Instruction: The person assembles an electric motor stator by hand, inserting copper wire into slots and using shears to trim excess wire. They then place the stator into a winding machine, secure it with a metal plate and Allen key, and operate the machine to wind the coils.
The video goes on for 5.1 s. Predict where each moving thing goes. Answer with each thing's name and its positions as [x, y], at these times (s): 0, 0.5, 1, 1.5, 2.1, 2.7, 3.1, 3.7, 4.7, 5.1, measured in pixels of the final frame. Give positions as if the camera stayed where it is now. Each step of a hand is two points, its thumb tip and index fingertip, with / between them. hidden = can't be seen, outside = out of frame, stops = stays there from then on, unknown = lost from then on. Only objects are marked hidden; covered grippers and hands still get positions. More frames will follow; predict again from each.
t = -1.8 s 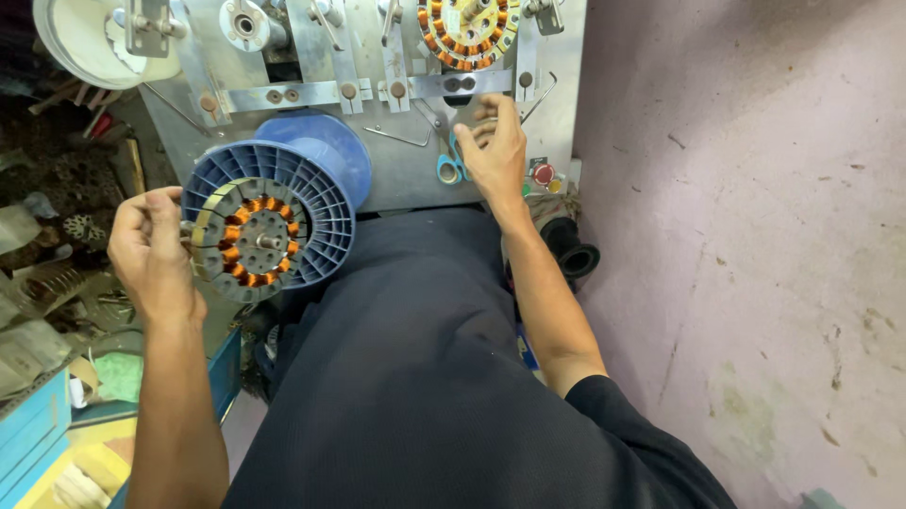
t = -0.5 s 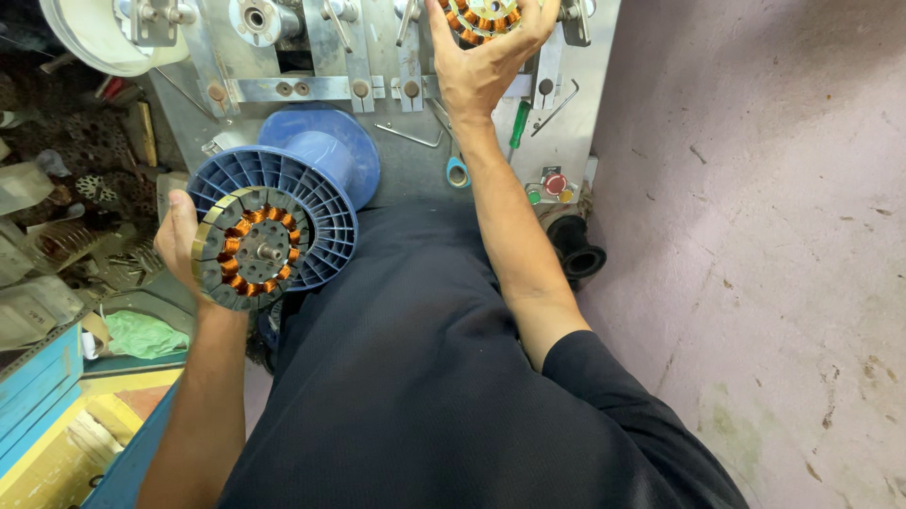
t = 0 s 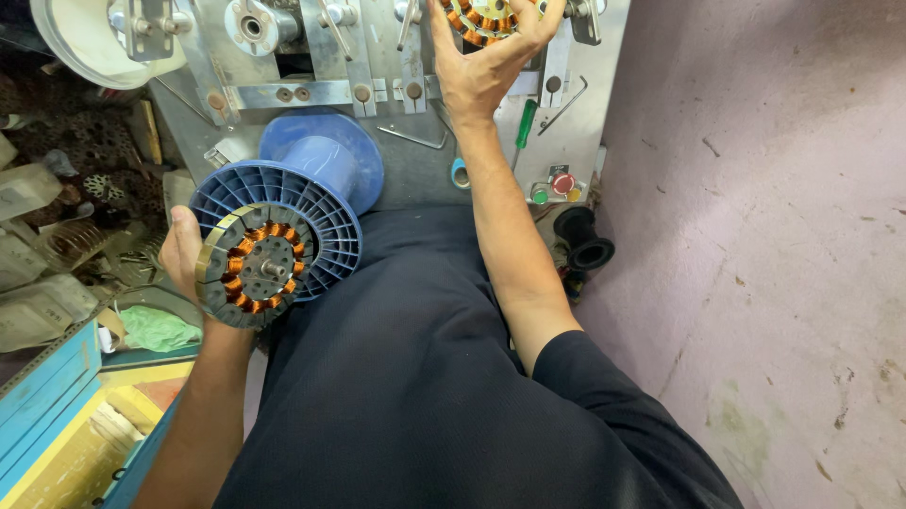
dark stator with inner copper coils: [258, 266] [255, 263] [252, 256] [248, 252] [247, 254] [246, 252] [253, 246] [252, 235] [139, 257] [194, 235]
blue-handled scissors: [457, 164] [457, 164] [457, 164] [457, 164] [449, 146] [449, 145] [452, 147] [459, 147] [340, 352] [283, 367]
left hand: [172, 210]/[206, 250] [166, 209]/[202, 245] [166, 202]/[197, 249] [165, 205]/[195, 244] [161, 209]/[197, 237] [163, 205]/[197, 239] [167, 201]/[201, 236] [165, 187]/[191, 199] [155, 237]/[157, 211] [196, 199]/[198, 204]
right hand: [432, 2]/outside [429, 8]/outside [428, 11]/outside [464, 97]/[520, 66] [450, 165]/[467, 151] [443, 165]/[470, 152] [449, 166]/[470, 151] [459, 170]/[476, 168] [310, 416]/[332, 360] [253, 430]/[275, 383]

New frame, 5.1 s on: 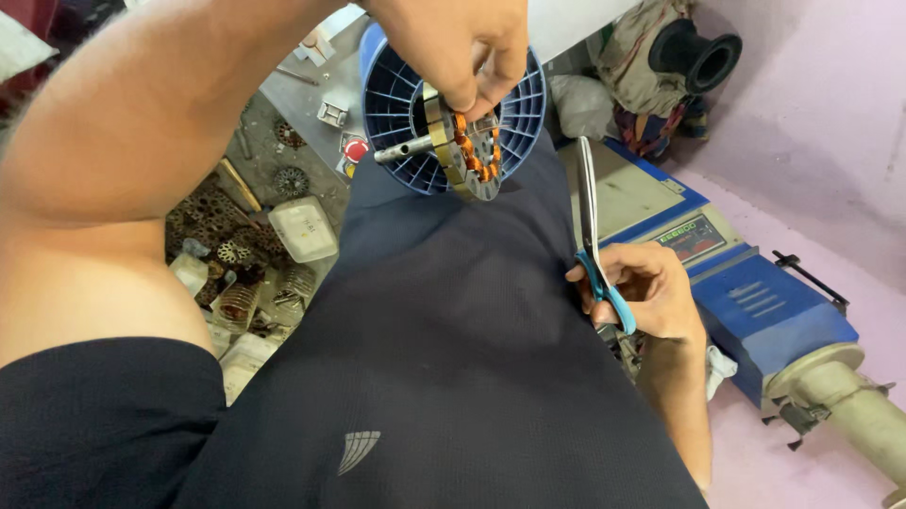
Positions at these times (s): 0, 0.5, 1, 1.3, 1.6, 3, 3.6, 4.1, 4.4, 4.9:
dark stator with inner copper coils: [467, 144] [471, 137] [460, 121] [458, 118] [457, 114] [468, 121] [472, 103] [471, 101] [458, 93] [435, 80]
blue-handled scissors: [592, 247] [580, 243] [572, 239] [561, 235] [564, 231] [565, 225] [564, 211] [560, 205] [558, 205] [576, 121]
left hand: [461, 102]/[460, 111] [446, 78]/[452, 77] [500, 85]/[480, 77] [504, 109]/[490, 88] [520, 101]/[515, 99] [535, 80]/[528, 72] [527, 46]/[526, 42] [514, 47]/[517, 43] unknown
right hand: [591, 319]/[580, 276] [580, 316]/[570, 277] [596, 315]/[571, 276] [589, 308]/[568, 271] [592, 300]/[573, 268] [588, 284]/[576, 264] [588, 272]/[574, 250] [584, 265]/[573, 244] [581, 263]/[571, 242] [576, 170]/[574, 159]

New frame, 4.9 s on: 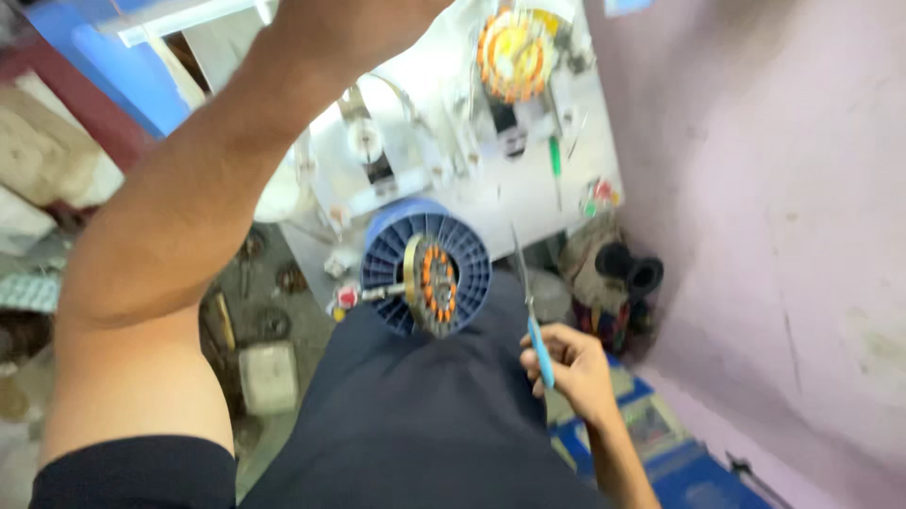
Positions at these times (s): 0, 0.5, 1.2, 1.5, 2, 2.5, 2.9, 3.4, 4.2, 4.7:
dark stator with inner copper coils: [432, 286] [432, 286] [432, 286] [446, 281] [454, 259] [463, 252] [512, 258] [497, 247] [491, 118] [469, 31]
blue plastic spool: [422, 263] [422, 263] [422, 263] [422, 263] [422, 263] [422, 263] [422, 263] [422, 263] [427, 183] [392, 88]
blue-handled scissors: [531, 311] [563, 235] [633, 94] [619, 107] stops
left hand: [438, 45]/[442, 40] outside [387, 145]/[378, 123] [421, 276]/[423, 260] [429, 270]/[426, 260] [428, 299]/[428, 290] [423, 285]/[426, 274] [437, 293]/[431, 284] [389, 251]/[328, 231] [345, 152]/[309, 130]
right hand: [529, 352]/[528, 341] [595, 191]/[594, 191] [636, 109]/[653, 99] [625, 116]/[635, 104] [546, 228]/[551, 208] [441, 323]/[453, 253] [477, 335]/[482, 270] [464, 329]/[463, 280] [456, 237]/[460, 180] [444, 123]/[424, 113]

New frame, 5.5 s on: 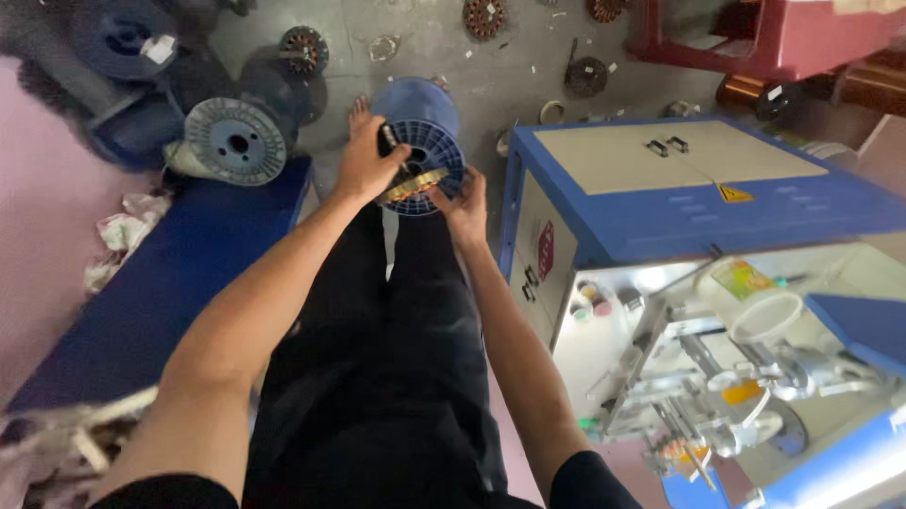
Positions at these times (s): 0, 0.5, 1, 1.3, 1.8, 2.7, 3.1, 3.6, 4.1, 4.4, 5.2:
dark stator with inner copper coils: [415, 185] [337, 85] [311, 127] [371, 210] stops
blue plastic spool: [418, 146] [319, 38] [280, 75] [399, 220] [399, 220] [399, 220] [399, 220] [399, 220] [399, 220] [399, 220] hidden
unwound grey stator with shaft: hidden hidden hidden [434, 61] [575, 246] [723, 283] [722, 288] [724, 296] [691, 271] [702, 273] [706, 278]
yellow stator with two copper coil rings: [685, 455] [685, 455] [685, 455] [685, 455] [685, 455] [685, 455] [685, 455] [685, 455] [685, 455] [847, 406] [826, 399]
left hand: [409, 155]/[389, 139] [320, 38]/[296, 14] [277, 82]/[223, 56] [428, 130]/[367, 63] [550, 250]/[553, 211] [679, 301]/[692, 260] [685, 279]/[696, 267] [701, 277]/[708, 257] [699, 268]/[689, 240] [711, 274]/[699, 247] [719, 278]/[707, 250]
right hand: [432, 196]/[463, 169] [392, 70]/[382, 50] outside [478, 91]/[470, 97] [601, 266]/[586, 263] [720, 305]/[723, 306] [721, 317]/[725, 319] [714, 316]/[735, 315] [730, 376]/[778, 412] [767, 350]/[812, 400] [759, 352]/[802, 401]

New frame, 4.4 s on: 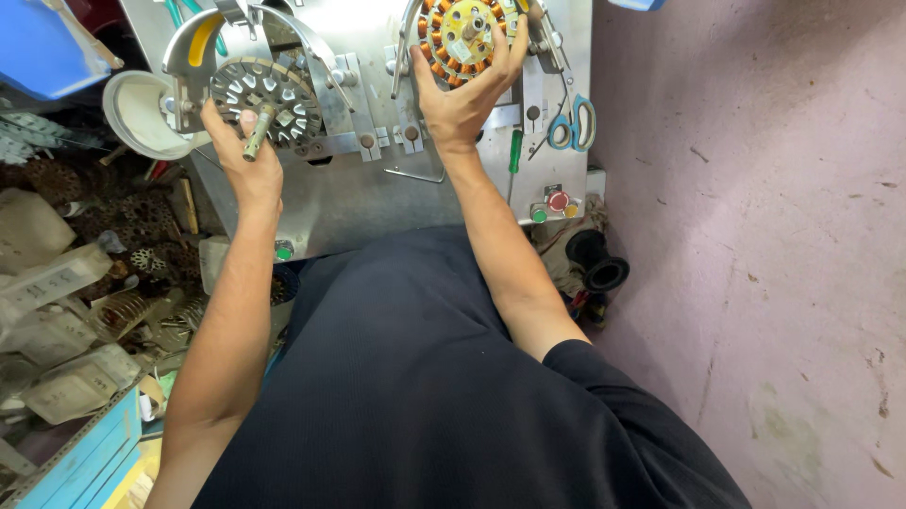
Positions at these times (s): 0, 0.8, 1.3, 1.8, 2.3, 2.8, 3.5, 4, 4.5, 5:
unwound grey stator with shaft: [263, 103] [269, 103] [272, 99] [270, 97] [269, 96] [267, 96] [259, 94] [259, 94] [258, 89] [279, 81]
left hand: [246, 109]/[219, 91] [252, 102]/[226, 80] [254, 97]/[230, 79] [254, 98]/[228, 76] [252, 93]/[233, 75] [252, 91]/[230, 77] [247, 89]/[228, 76] [244, 91]/[232, 81] [250, 83]/[229, 72] [264, 85]/[246, 73]
right hand: [413, 50]/[499, 32] [421, 57]/[502, 44] [424, 57]/[500, 49] [428, 54]/[504, 44] [423, 64]/[496, 48] [439, 119]/[496, 103] [343, 167]/[345, 158] [380, 145]/[385, 141] [373, 165]/[379, 157] [315, 122]/[333, 79]

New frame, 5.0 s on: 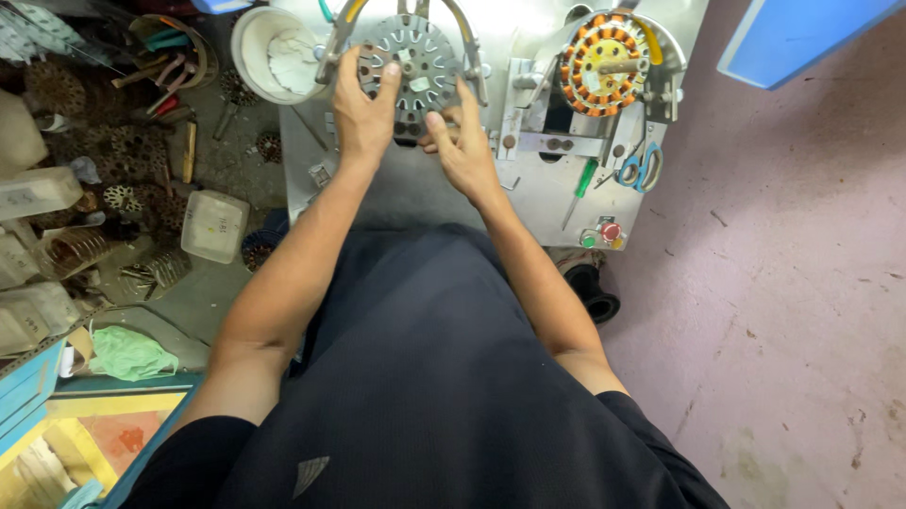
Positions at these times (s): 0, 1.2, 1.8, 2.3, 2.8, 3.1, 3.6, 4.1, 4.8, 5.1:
unwound grey stator with shaft: [406, 68] [393, 58] [397, 195] [390, 305] [401, 309] [399, 311] [419, 272] [429, 130] [413, 83] [411, 74]
left hand: [392, 69]/[373, 52] [325, 49]/[336, 22] [365, 268]/[355, 239] [390, 342]/[363, 334] [395, 338]/[376, 332] [389, 332]/[380, 339] [376, 297]/[385, 296] [407, 149]/[407, 109] [396, 73]/[380, 30] [393, 62]/[377, 25]
right hand: [433, 115]/[455, 78] [408, 107]/[437, 86] [406, 172]/[402, 155] [369, 288]/[358, 286] [376, 292]/[360, 287] [374, 293]/[362, 287] [406, 245]/[393, 219] [441, 122]/[455, 106] [424, 87]/[443, 81] [423, 81]/[438, 77]

